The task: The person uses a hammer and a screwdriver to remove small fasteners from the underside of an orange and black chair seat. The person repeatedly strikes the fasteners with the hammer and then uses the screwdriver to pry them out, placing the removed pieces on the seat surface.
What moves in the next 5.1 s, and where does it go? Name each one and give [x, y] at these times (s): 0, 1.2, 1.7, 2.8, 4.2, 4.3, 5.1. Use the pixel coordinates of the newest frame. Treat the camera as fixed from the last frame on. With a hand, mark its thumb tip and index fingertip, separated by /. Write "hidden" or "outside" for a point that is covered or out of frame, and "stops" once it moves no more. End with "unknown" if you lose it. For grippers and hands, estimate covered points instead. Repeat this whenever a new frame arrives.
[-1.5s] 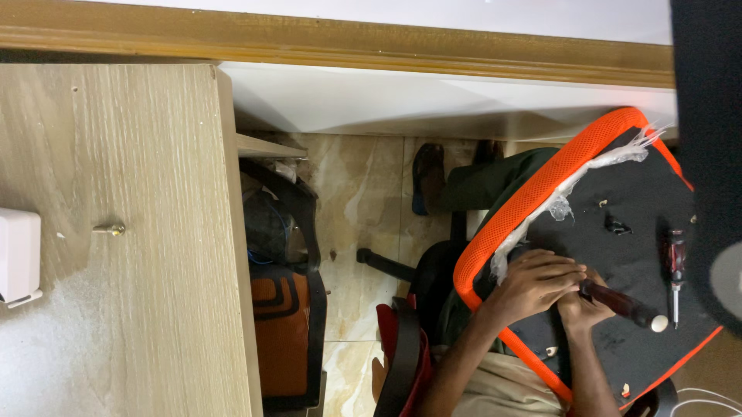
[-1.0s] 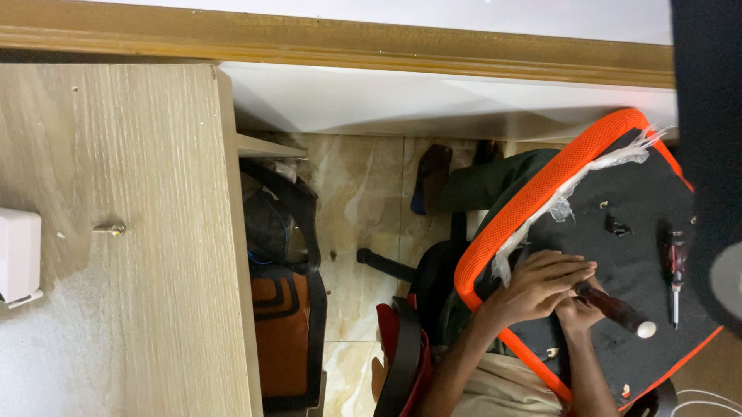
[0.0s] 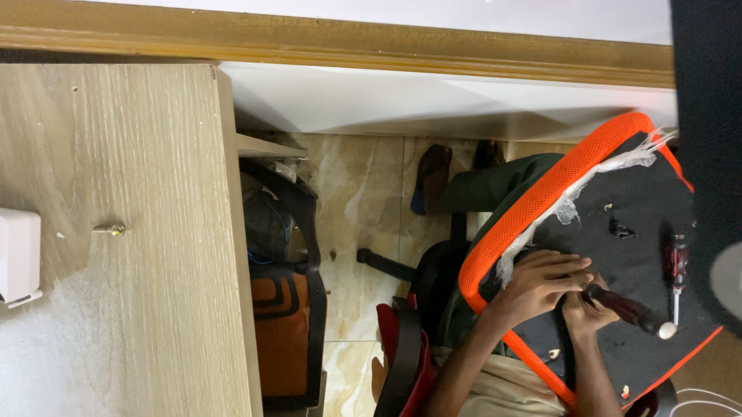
left hand: [571, 288]/[592, 279] [573, 287]/[582, 278] [572, 291]/[571, 279] [576, 292]/[573, 279] [581, 292]/[596, 282] [579, 292]/[595, 282] [576, 294]/[577, 280]

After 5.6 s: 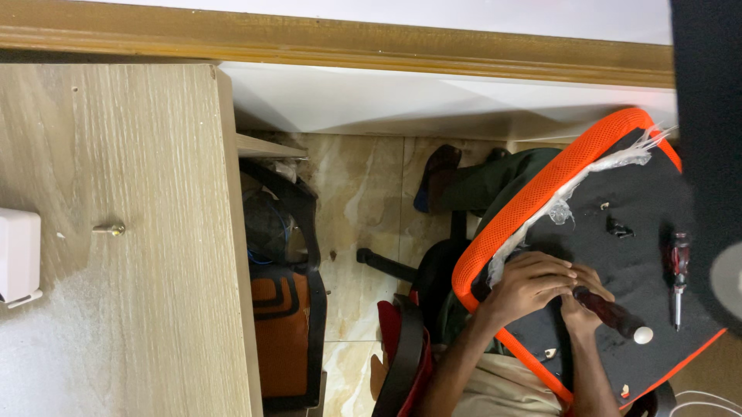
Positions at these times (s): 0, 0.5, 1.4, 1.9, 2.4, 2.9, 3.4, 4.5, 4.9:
large dark red screwdriver with metal cap: [604, 310] [615, 315] [617, 311] [614, 307] [609, 301] [614, 307] [611, 311] [620, 315] [614, 316]
left hand: [574, 292]/[573, 281] [576, 295]/[577, 284] [576, 292]/[578, 283] [579, 297]/[592, 281] [577, 289]/[579, 278] [579, 295]/[586, 283] [578, 293]/[581, 282] [580, 295]/[582, 284] [577, 293]/[573, 283]

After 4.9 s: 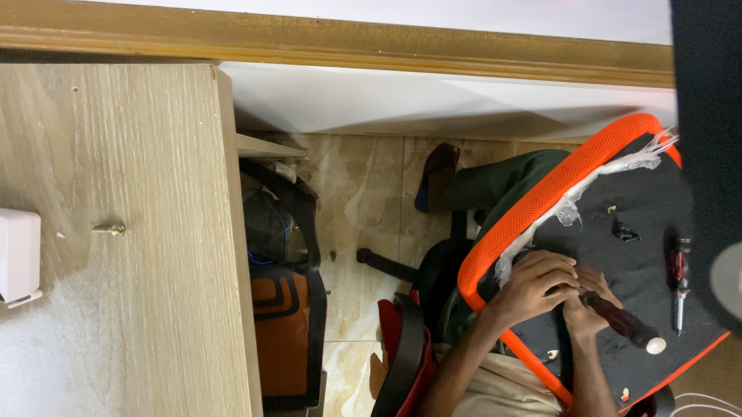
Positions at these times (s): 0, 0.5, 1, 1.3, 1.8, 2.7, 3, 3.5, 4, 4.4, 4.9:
left hand: [577, 293]/[573, 283] [572, 290]/[588, 287] [578, 294]/[587, 284] [579, 294]/[580, 281] [579, 298]/[591, 286] [576, 293]/[575, 282] [577, 295]/[575, 279] [578, 293]/[586, 284] [580, 296]/[586, 283] [582, 297]/[591, 285] [580, 298]/[577, 287]

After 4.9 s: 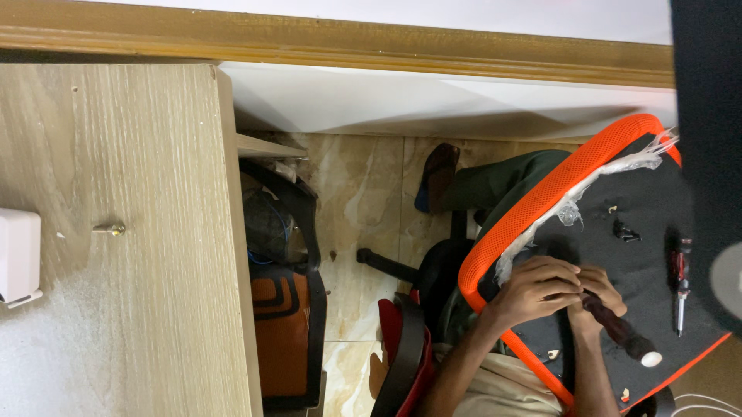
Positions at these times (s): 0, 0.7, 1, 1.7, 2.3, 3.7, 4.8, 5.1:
large dark red screwdriver with metal cap: [611, 324] [613, 323] [618, 319] [613, 319] [616, 318] [614, 315] [626, 316] [623, 317]
left hand: [580, 299]/[577, 287] [577, 300]/[591, 297] [576, 293]/[590, 288] [579, 296]/[578, 286] [576, 293]/[588, 291] [578, 294]/[587, 288] [580, 295]/[587, 286] [575, 290]/[593, 285]

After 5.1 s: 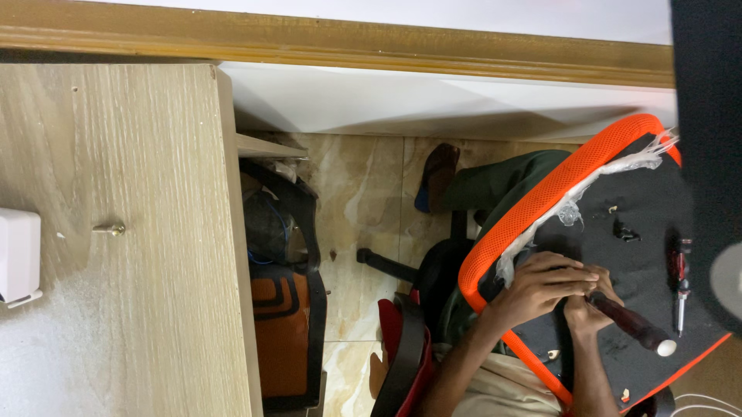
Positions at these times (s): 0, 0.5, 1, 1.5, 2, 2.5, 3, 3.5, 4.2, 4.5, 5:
orange and black chair seat: [610, 266] [610, 266] [610, 266] [610, 266] [610, 266] [610, 266] [610, 266] [610, 266] [589, 262] [576, 261] [563, 263]
large dark red screwdriver with metal cap: [623, 317] [617, 312] [621, 308] [623, 309] [607, 330] [656, 291] [685, 285] [687, 286] [686, 274] [685, 270] [684, 262]
left hand: [575, 290]/[593, 285] [573, 288]/[581, 283] [576, 287]/[588, 282] [573, 287]/[582, 284] [574, 288]/[577, 285] [563, 269]/[567, 255] [566, 271]/[575, 259] [605, 248]/[609, 232] [579, 253]/[579, 237] [564, 245]/[565, 229] [638, 205]/[635, 181]
right hand: [578, 275]/[577, 272] [569, 274]/[574, 270] [576, 274]/[574, 273] [570, 274]/[574, 269] [568, 276]/[573, 273] [586, 270]/[586, 270] [645, 272]/[649, 270] [657, 271]/[656, 273] [720, 291]/[724, 281] [741, 275]/[737, 254] [685, 264]/[688, 263]

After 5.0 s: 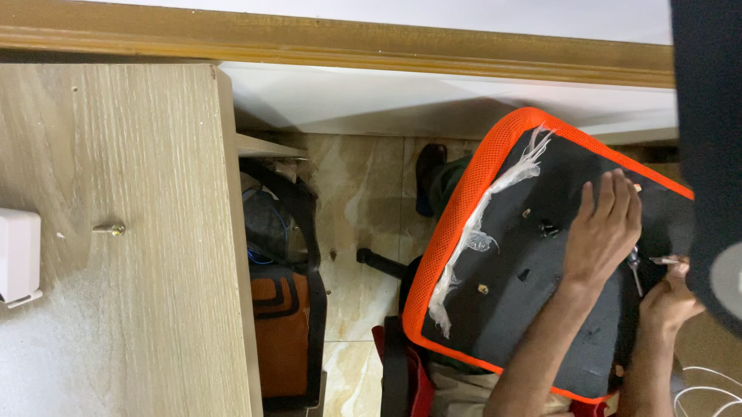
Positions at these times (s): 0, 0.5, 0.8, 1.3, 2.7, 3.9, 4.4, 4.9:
orange and black chair seat: [558, 262] [550, 273] [550, 287] [550, 316] [535, 290] stops
large dark red screwdriver with metal cap: [677, 261] [679, 269] [682, 274] [682, 276] [680, 275] [683, 289] [655, 283] [650, 294]
small red and black screwdriver: [634, 259] [634, 259] [634, 259] [634, 259] [486, 261] [437, 288] stops
left hand: [631, 204]/[628, 180] [642, 198]/[611, 164] [635, 202]/[600, 183] [611, 231]/[579, 205] [485, 282]/[475, 268] [606, 279]/[613, 261] [583, 272]/[588, 253] [577, 274]/[588, 255]
right hand: [679, 262]/[682, 261] [674, 267]/[682, 266] [668, 269]/[673, 271] [655, 277]/[656, 280] [651, 272]/[653, 277] [630, 274]/[630, 272] [603, 266]/[599, 258] [592, 262]/[592, 258]

